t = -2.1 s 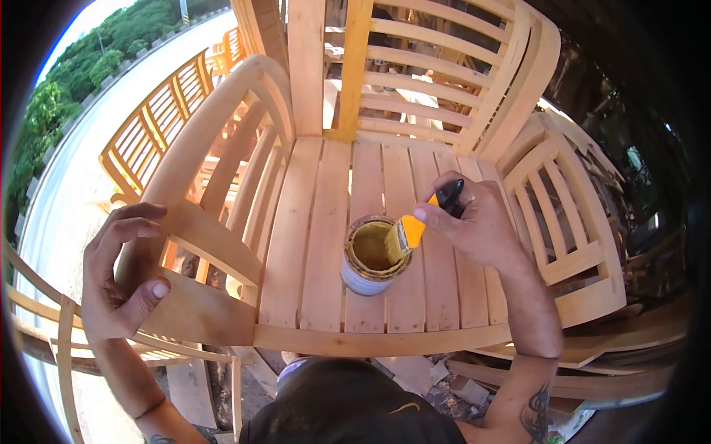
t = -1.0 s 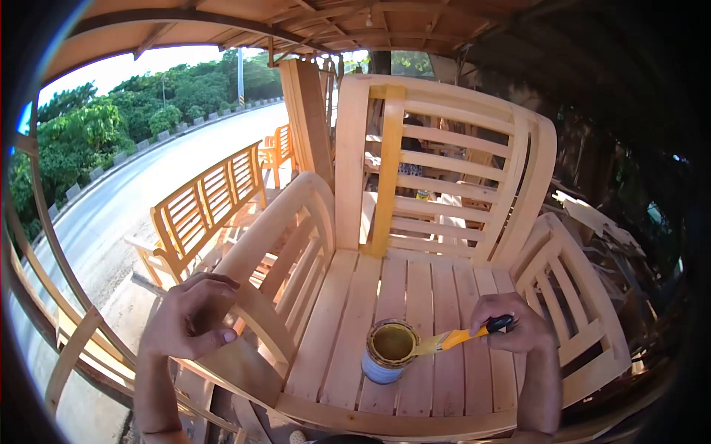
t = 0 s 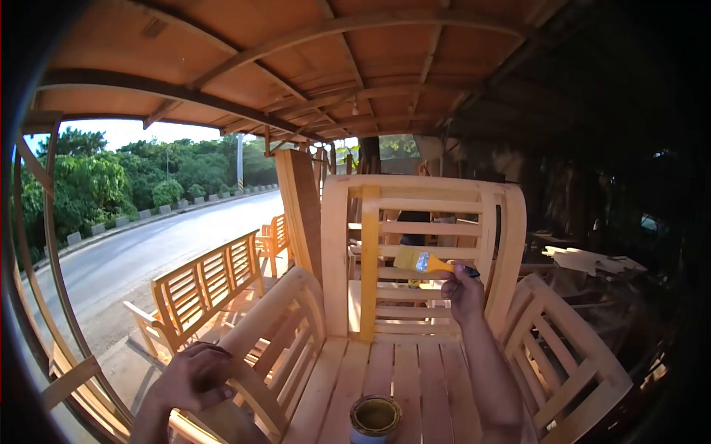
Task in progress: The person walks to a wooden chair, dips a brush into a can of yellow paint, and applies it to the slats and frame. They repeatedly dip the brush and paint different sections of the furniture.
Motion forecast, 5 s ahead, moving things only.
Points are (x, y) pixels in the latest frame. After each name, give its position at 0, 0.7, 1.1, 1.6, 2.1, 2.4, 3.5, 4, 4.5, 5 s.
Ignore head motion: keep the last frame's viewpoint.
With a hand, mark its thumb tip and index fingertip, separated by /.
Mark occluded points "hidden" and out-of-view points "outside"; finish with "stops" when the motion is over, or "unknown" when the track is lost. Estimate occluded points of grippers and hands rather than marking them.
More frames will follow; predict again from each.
paintbrush with yellow and black handle: (433, 264) (365, 207) (359, 166) (329, 169) (321, 172) (319, 168) (318, 264) (317, 167) (318, 173) (318, 175)
left hand: (232, 398)/(226, 363) (228, 399)/(225, 365) (226, 405)/(226, 372) (204, 410)/(212, 381) (197, 411)/(204, 382) (202, 411)/(207, 382) (202, 411)/(211, 383) (205, 411)/(216, 382) (208, 415)/(221, 386) (207, 414)/(218, 388)
right hand: (460, 264)/(455, 262) (365, 212)/(370, 206) (368, 159)/(369, 162) (329, 164)/(337, 162) (320, 166)/(331, 165) (319, 163)/(328, 162) (316, 258)/(325, 256) (314, 159)/(325, 157) (317, 171)/(328, 168) (317, 170)/(325, 167)

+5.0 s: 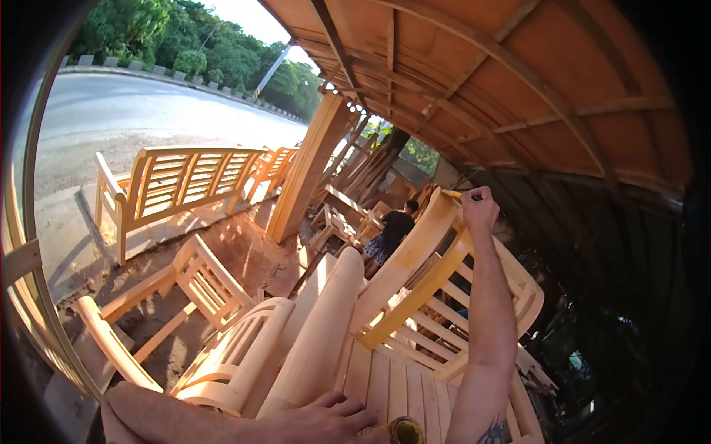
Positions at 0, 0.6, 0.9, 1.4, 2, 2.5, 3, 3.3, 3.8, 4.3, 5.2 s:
paintbrush with yellow and black handle: (460, 195) (453, 201) (448, 211) (431, 238) (416, 254) (454, 216) (379, 298) (435, 234) (394, 280) (397, 275) (404, 313)
left hand: outside/(373, 441) outside/(376, 438) outside/(375, 437) outside/(375, 436) outside/(380, 434) outside/(386, 432) outside/(381, 434) outside/(380, 436) outside/(383, 437) outside/(385, 436) outside/(387, 431)
right hand: (464, 192)/(471, 195) (455, 200)/(460, 200) (446, 210)/(451, 212) (432, 229)/(434, 238) (410, 257)/(416, 258) (452, 214)/(456, 216) (380, 293)/(385, 299) (431, 234)/(437, 236) (395, 275)/(401, 278) (388, 282)/(396, 281) (409, 309)/(414, 313)

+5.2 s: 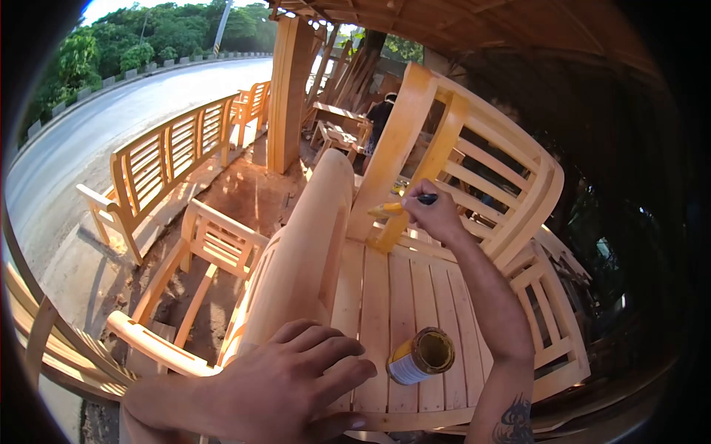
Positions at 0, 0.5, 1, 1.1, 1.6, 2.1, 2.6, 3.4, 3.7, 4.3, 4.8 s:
paintbrush with yellow and black handle: (399, 206) (478, 323) (452, 343) (466, 342) (491, 342) (499, 336) (470, 265) (363, 220) (357, 232) (372, 226) (359, 231)
left hand: (359, 417)/(365, 376) (362, 421)/(363, 365) (376, 413)/(354, 357) (376, 412)/(352, 356) (377, 410)/(352, 353) (378, 412)/(358, 356) outside/(295, 390) (318, 419)/(303, 396) (318, 420)/(306, 397) (317, 419)/(305, 396) (311, 423)/(310, 396)
right hand: (403, 200)/(411, 203) (495, 320)/(499, 312) (459, 347)/(458, 338) (476, 344)/(474, 336) (507, 345)/(507, 336) (518, 335)/(520, 327) (491, 269)/(485, 265) (358, 219)/(365, 219) (356, 228)/(361, 228) (368, 225)/(372, 224) (357, 229)/(360, 228)

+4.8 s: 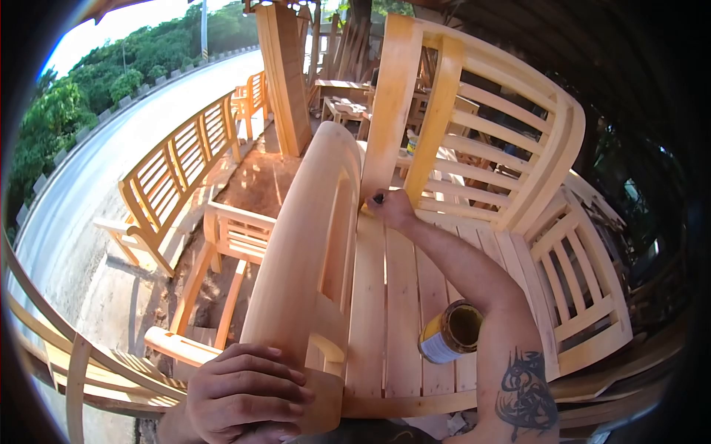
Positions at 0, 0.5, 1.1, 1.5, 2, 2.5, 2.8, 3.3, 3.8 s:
paintbrush with yellow and black handle: (372, 202) (386, 178) (385, 172) (403, 125) (402, 150) (400, 172) (409, 138) (415, 130) (402, 187)
left hand: (299, 440)/(297, 412) (302, 439)/(294, 413) (296, 436)/(293, 414) (295, 433)/(294, 412) (300, 435)/(294, 413) (307, 428)/(296, 407) (302, 436)/(296, 412) (303, 425)/(297, 405) (300, 435)/(296, 417)
right hand: (368, 201)/(373, 199) (380, 174)/(386, 175) (379, 169)/(385, 172) (401, 121)/(404, 122) (400, 147)/(404, 148) (398, 170)/(401, 167) (408, 156)/(413, 143) (415, 123)/(417, 128) (403, 189)/(407, 184)

